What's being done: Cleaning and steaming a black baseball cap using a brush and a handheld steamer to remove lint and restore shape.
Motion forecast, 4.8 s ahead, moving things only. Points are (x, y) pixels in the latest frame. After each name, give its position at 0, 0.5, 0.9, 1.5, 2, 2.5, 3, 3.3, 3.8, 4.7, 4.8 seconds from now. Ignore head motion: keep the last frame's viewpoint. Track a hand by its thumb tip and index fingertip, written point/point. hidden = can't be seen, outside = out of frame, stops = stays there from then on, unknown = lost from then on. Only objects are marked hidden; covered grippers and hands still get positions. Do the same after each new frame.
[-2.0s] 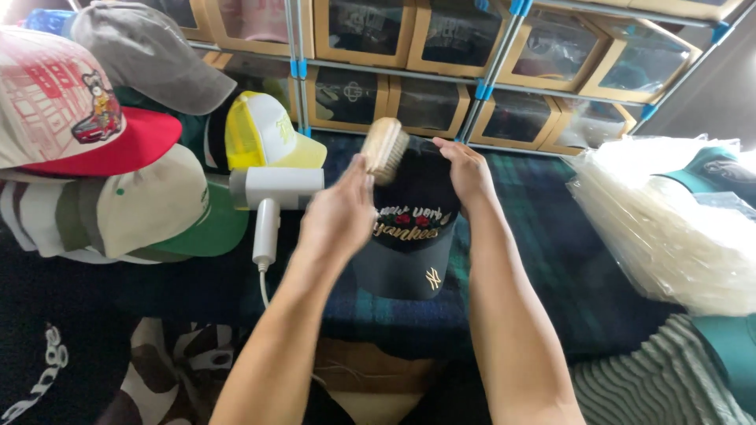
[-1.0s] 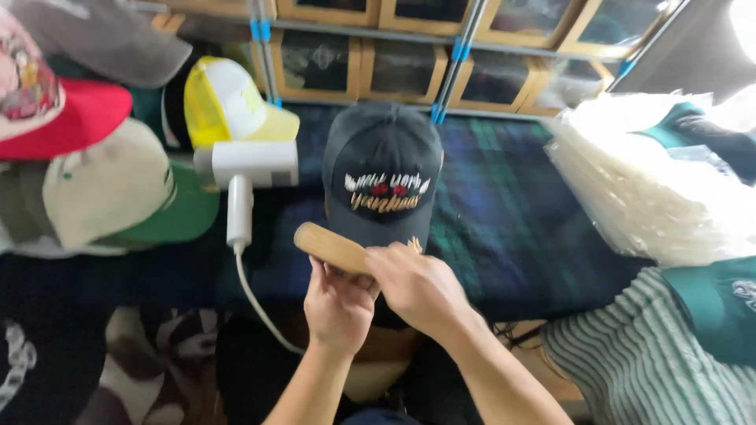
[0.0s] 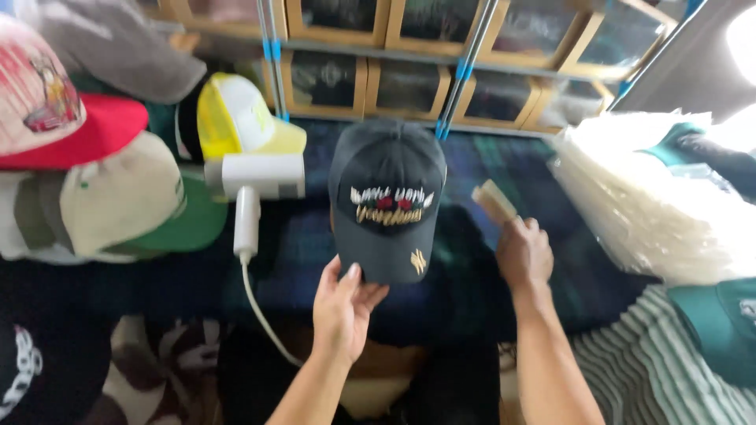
white handheld steamer: (255, 177) (255, 177) (255, 177) (257, 177) (250, 156) (346, 43) (432, 47) (447, 52) (416, 42) (373, 37) (388, 38)
left hand: (355, 266)/(354, 254) (345, 146)/(335, 128) (355, 125)/(359, 131) (259, 170)/(237, 171) (267, 194)/(248, 193) (332, 86)/(313, 68) (392, 64)/(390, 57) (413, 67)/(411, 51) (379, 59)/(375, 45) (343, 75)/(337, 50) (354, 69)/(350, 55)
right hand: (507, 230)/(512, 231) (449, 156)/(450, 140) (436, 122)/(416, 146) (446, 132)/(409, 151) (451, 133)/(426, 145) (432, 149)/(436, 129) (441, 147)/(441, 127) (441, 147)/(443, 135) (446, 143)/(436, 130) stops

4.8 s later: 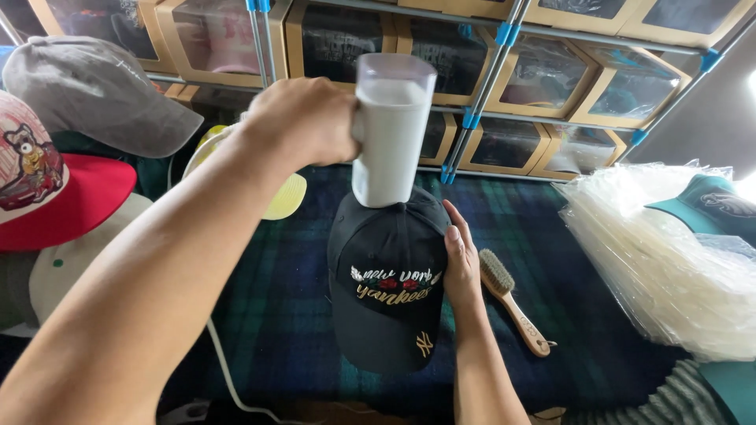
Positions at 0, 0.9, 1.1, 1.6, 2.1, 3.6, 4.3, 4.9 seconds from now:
white handheld steamer: (390, 130) (459, 140) (427, 124) (346, 137) (320, 144) (270, 199) (380, 123) (274, 211)
left hand: (351, 147)/(348, 129) (417, 138)/(416, 128) (392, 134)/(385, 121) (301, 155)/(293, 163) (320, 180)/(296, 159) (273, 241)/(245, 237) (357, 139)/(347, 125) (270, 243)/(266, 248)
right hand: (450, 226)/(443, 202) (451, 227)/(445, 206) (449, 227)/(443, 203) (436, 217)/(438, 198) (417, 200)/(410, 186) (440, 195)/(425, 185) stops

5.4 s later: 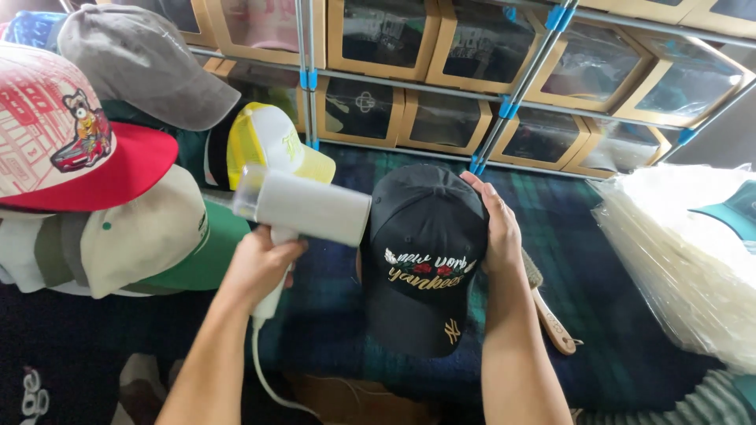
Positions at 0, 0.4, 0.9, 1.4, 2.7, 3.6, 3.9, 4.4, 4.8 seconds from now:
white handheld steamer: (302, 207) (414, 118) (469, 115) (361, 118) (351, 239) (379, 218) (375, 232) (314, 205) (295, 245)
left hand: (303, 245)/(291, 247) (362, 140)/(355, 137) (434, 127)/(425, 106) (338, 141)/(312, 153) (353, 298)/(325, 285) (385, 278)/(357, 295) (373, 291)/(350, 304) (321, 253)/(293, 222) (297, 283)/(291, 282)
right hand: (485, 183)/(462, 173) (483, 185)/(460, 181) (488, 183)/(462, 179) (489, 184)/(462, 179) (459, 190)/(446, 179) (463, 191)/(448, 180) (464, 190)/(448, 180) (466, 190)/(449, 179) (472, 192)/(456, 178)

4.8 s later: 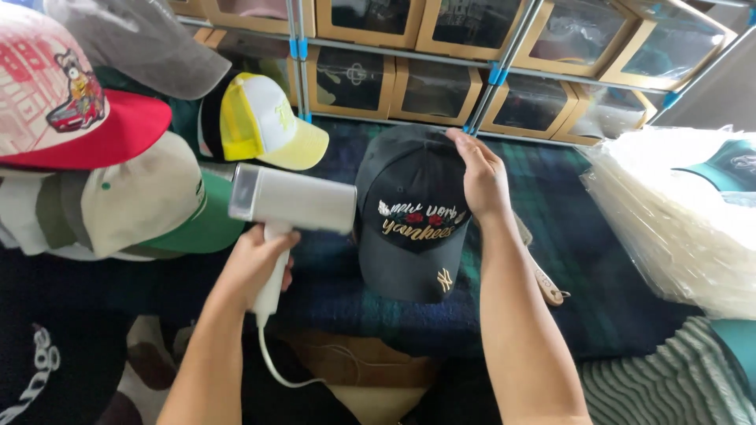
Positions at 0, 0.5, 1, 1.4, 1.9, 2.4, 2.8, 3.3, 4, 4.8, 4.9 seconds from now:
white handheld steamer: (293, 201) (397, 250) (551, 124) (466, 60) (462, 61) (446, 56) (454, 61) (524, 135) (507, 80) (489, 141) (514, 159)
left hand: (297, 236)/(290, 238) (426, 292)/(409, 256) (405, 120)/(412, 120) (394, 116)/(409, 119) (387, 116)/(406, 124) (385, 116)/(401, 125) (386, 113)/(406, 124) (383, 114)/(405, 124) (382, 116)/(403, 124) (389, 113)/(408, 118) (388, 114)/(407, 117)
right hand: (462, 140)/(447, 130) (397, 330)/(419, 272) (568, 177)/(572, 131) (499, 86)/(495, 75) (497, 82)/(499, 66) (478, 75)/(484, 55) (484, 75)/(491, 68) (550, 165)/(538, 161) (537, 114)/(535, 92) (516, 157)/(511, 169) (536, 180)/(524, 184)

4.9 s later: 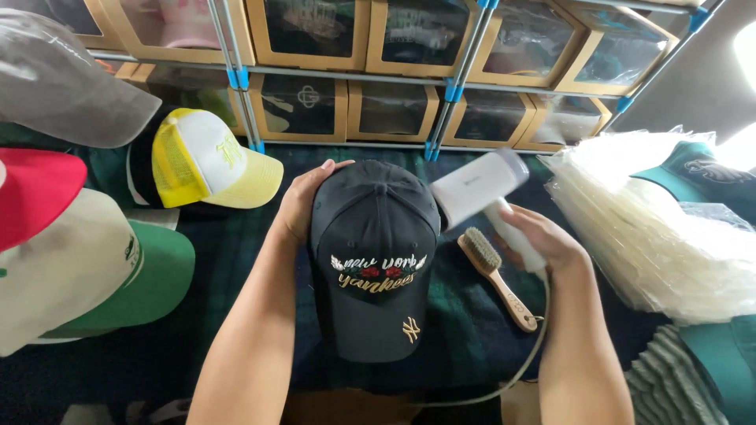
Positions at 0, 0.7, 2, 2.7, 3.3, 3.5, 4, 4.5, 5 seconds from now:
white handheld steamer: (478, 188) (444, 117) (468, 131) (444, 122) (494, 181) (499, 261) (454, 211) (464, 330) (465, 286)
left hand: (337, 162)/(360, 160) (337, 164)/(361, 167) (339, 161)/(360, 160) (333, 163)/(357, 166) (329, 173)/(344, 164) (346, 196)/(353, 176) (334, 200)/(349, 179) stops
right hand: (503, 210)/(491, 212) (475, 154)/(474, 131) (491, 159)/(485, 163) (474, 166)/(475, 134) (524, 233)/(522, 208) (505, 333)/(515, 292) (469, 292)/(476, 236) (422, 373)/(426, 371) (426, 363)/(445, 348)

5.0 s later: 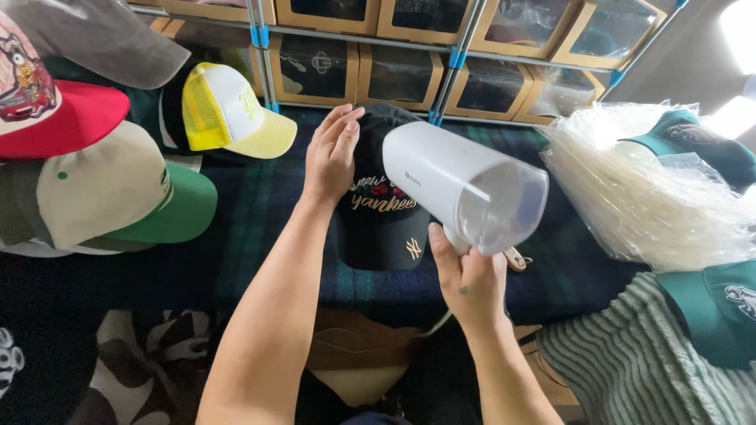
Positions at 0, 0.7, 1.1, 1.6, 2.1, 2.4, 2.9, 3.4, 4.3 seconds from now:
white handheld steamer: (463, 187) (452, 93) (482, 241) (443, 236) (269, 220) (333, 230) (469, 243) (457, 244) (371, 222)
left hand: (352, 123)/(362, 110) (357, 124)/(365, 110) (354, 123)/(364, 110) (335, 251)/(357, 233) (293, 260)/(343, 240) (295, 267)/(345, 252) (346, 261)/(348, 246) (343, 263)/(345, 247) (313, 259)/(341, 246)
right hand: (427, 254)/(444, 240) (439, 159)/(465, 142) (467, 280)/(466, 299) (450, 293)/(464, 246) (320, 258)/(331, 222) (368, 279)/(385, 237) (469, 277)/(495, 275) (457, 279)/(477, 274) (400, 264)/(420, 234)

